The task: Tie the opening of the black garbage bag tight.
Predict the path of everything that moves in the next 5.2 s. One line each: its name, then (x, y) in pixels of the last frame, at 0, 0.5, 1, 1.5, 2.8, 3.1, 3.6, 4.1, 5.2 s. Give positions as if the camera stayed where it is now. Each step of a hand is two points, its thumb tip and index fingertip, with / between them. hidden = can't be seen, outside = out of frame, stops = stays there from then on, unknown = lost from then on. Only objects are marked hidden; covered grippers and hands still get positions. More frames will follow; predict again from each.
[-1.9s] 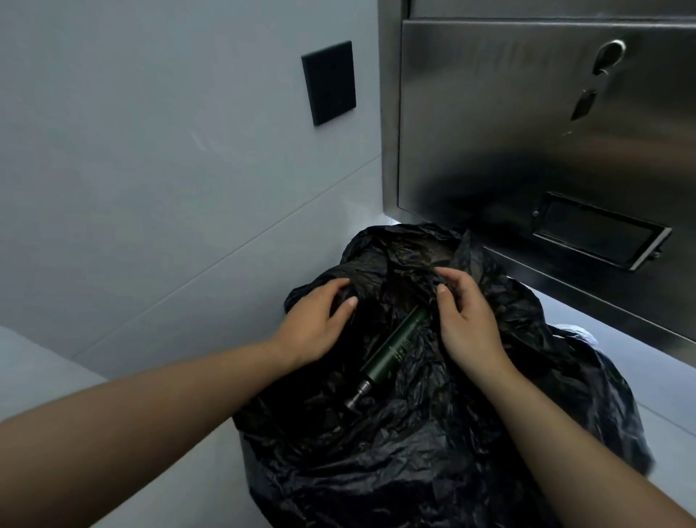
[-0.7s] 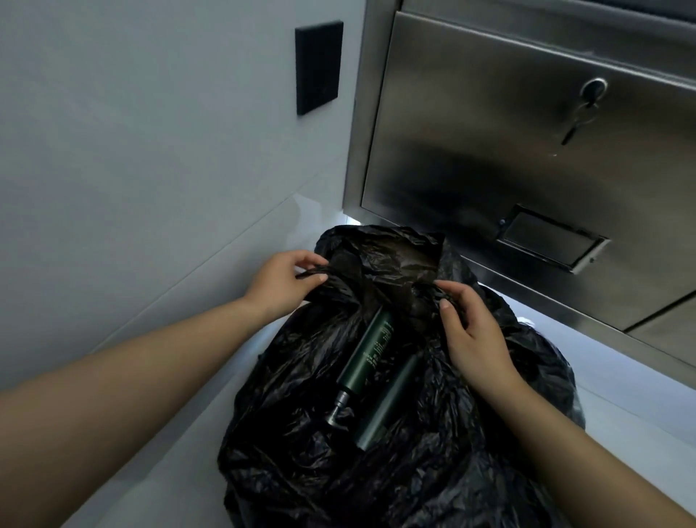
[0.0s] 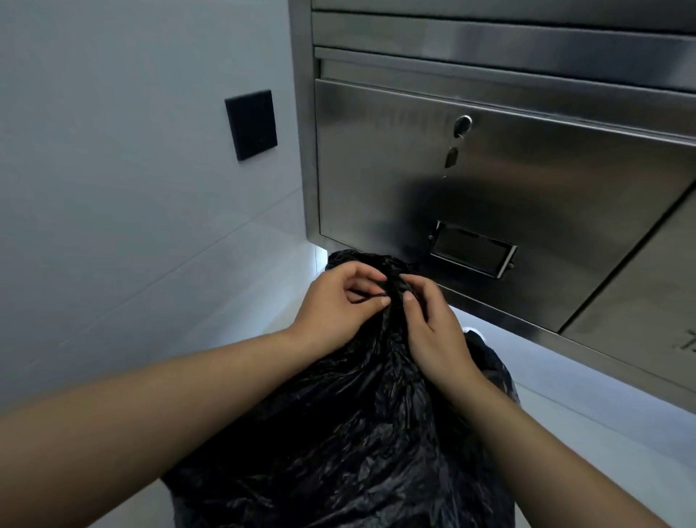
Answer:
black garbage bag: (353, 419) (325, 392) (328, 396) (354, 401) (344, 398) (343, 398) (344, 390) (346, 396) (342, 416)
left hand: (389, 299)/(386, 282) (335, 275)/(339, 270) (344, 297)/(353, 277) (354, 280)/(385, 261) (390, 284)/(390, 272) (394, 294)/(386, 265) (362, 246)/(368, 243) (377, 258)/(379, 256) (387, 282)/(392, 281)
right hand: (404, 293)/(396, 275) (371, 292)/(372, 268) (395, 284)/(399, 266) (443, 281)/(447, 262) (380, 276)/(399, 255) (398, 273)/(411, 260) (430, 277)/(410, 264) (421, 274)/(424, 257) (392, 293)/(398, 288)

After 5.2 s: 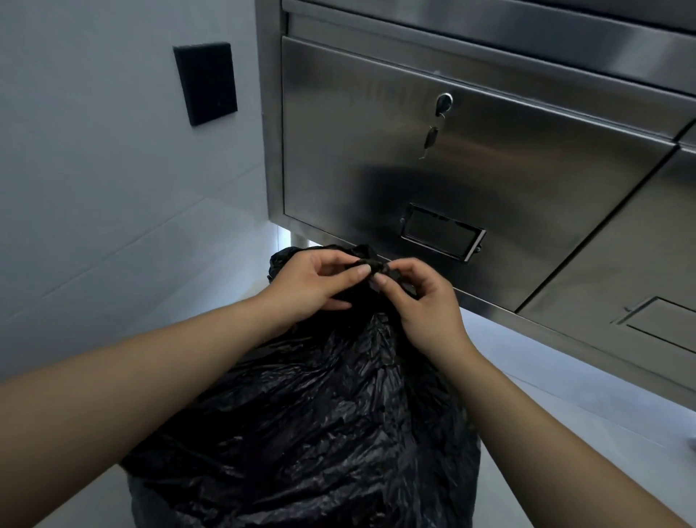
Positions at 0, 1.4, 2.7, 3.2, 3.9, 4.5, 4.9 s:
black garbage bag: (321, 408) (347, 403) (342, 390) (338, 378) (334, 388) (335, 392) (331, 383)
left hand: (366, 266)/(370, 265) (421, 269)/(427, 234) (403, 257)/(400, 253) (382, 249)/(382, 247) (389, 283)/(390, 280) (388, 279)/(394, 253) (394, 263)/(396, 249)
right hand: (371, 278)/(378, 272) (426, 261)/(429, 257) (406, 307)/(447, 239) (416, 275)/(423, 204) (390, 291)/(400, 224) (393, 284)/(392, 270) (404, 264)/(408, 245)

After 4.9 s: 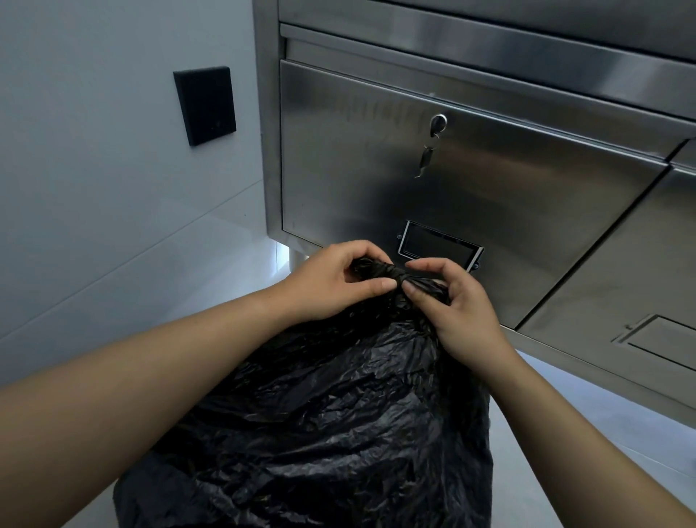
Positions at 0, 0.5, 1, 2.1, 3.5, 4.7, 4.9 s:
black garbage bag: (326, 408) (324, 413) (329, 412) (330, 416) (335, 425) stops
left hand: (391, 284)/(393, 270) (386, 281)/(392, 272) (384, 272)/(392, 274) (400, 278)/(403, 275) (378, 288)/(383, 280) (340, 285)/(343, 284) (347, 284)/(352, 288)
right hand: (401, 285)/(405, 266) (405, 288)/(400, 272) (386, 303)/(392, 270) (405, 282)/(401, 270) (430, 312)/(445, 312) (478, 337)/(483, 336) (465, 333)/(468, 332)

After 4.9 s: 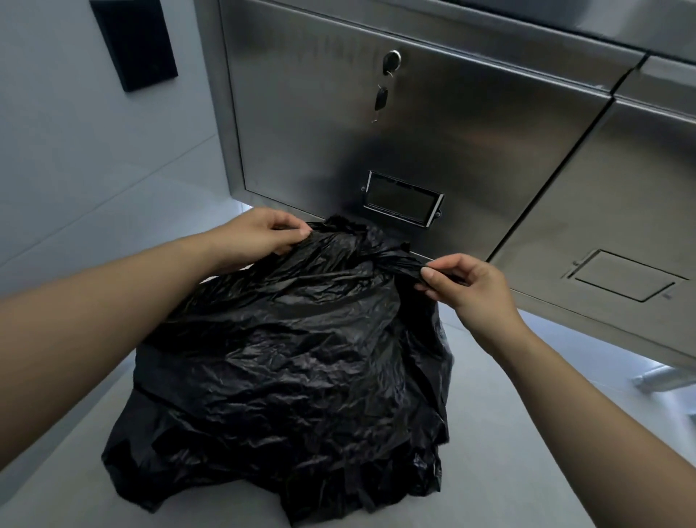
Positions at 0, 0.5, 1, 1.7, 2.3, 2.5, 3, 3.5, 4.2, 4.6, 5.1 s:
black garbage bag: (299, 370) (302, 370) (301, 368) (303, 366) (297, 375) (298, 368) (297, 372) (302, 384) (305, 380) stops
left hand: (307, 234)/(314, 238) (327, 253)/(335, 250) (335, 241)/(345, 237) (354, 246)/(357, 236) (320, 264)/(324, 260) (285, 242)/(290, 233) (315, 219)/(316, 224) (344, 283)/(346, 262) (343, 277)/(345, 262) (345, 274)/(344, 262) (343, 271)/(345, 258)
right hand: (421, 273)/(424, 272) (382, 279)/(397, 261) (398, 267)/(406, 263) (389, 258)/(394, 250) (411, 277)/(415, 278) (445, 263)/(446, 267) (398, 242)/(400, 239) (395, 292)/(401, 284) (398, 296)/(398, 296) (396, 279)/(400, 284) (404, 279)/(400, 273)

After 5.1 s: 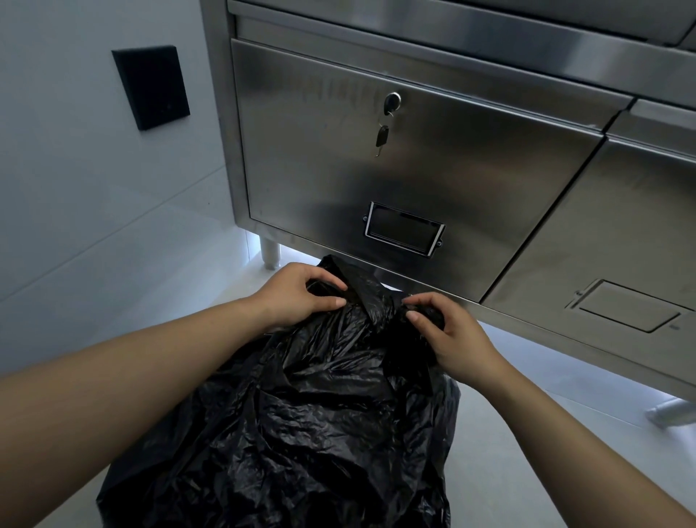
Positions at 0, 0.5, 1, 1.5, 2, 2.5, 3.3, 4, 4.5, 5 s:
black garbage bag: (304, 414) (302, 421) (299, 418) (297, 429) (301, 421) (302, 419) (298, 435) (304, 426) (298, 413) (290, 418)
left hand: (345, 302)/(347, 288) (344, 297)/(348, 285) (333, 288)/(338, 274) (310, 299)/(313, 291) (301, 266)/(307, 258) (328, 273)/(322, 255) (326, 286)/(335, 291) (315, 246)/(324, 250) (331, 261)/(343, 244) (351, 278)/(356, 279)
right hand: (406, 311)/(402, 304) (410, 315)/(419, 316) (394, 307)/(393, 306) (406, 323)/(414, 324) (436, 296)/(442, 295) (409, 295)/(412, 294) (363, 343)/(367, 343) (420, 275)/(415, 287) (371, 294)/(373, 280) (342, 299)/(354, 280)

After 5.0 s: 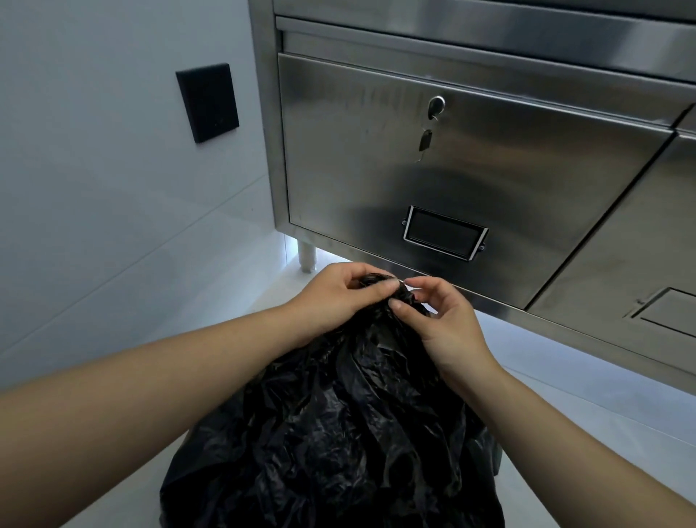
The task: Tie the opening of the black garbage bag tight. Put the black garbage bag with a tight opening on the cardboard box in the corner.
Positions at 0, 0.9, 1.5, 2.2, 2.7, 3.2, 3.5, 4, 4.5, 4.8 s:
black garbage bag: (337, 419) (342, 430) (348, 421) (340, 448) (338, 435) (406, 350) hidden hidden hidden hidden
left hand: (397, 282)/(402, 283) (388, 367)/(382, 293) (386, 322)/(384, 292) (344, 332)/(347, 323) (340, 324)/(347, 322) (330, 243)/(316, 249) unknown
right hand: (387, 303)/(399, 284) (395, 307)/(399, 293) (399, 316)/(393, 297) (340, 352)/(337, 316) (365, 349)/(365, 318) (463, 299)/(460, 279) unknown

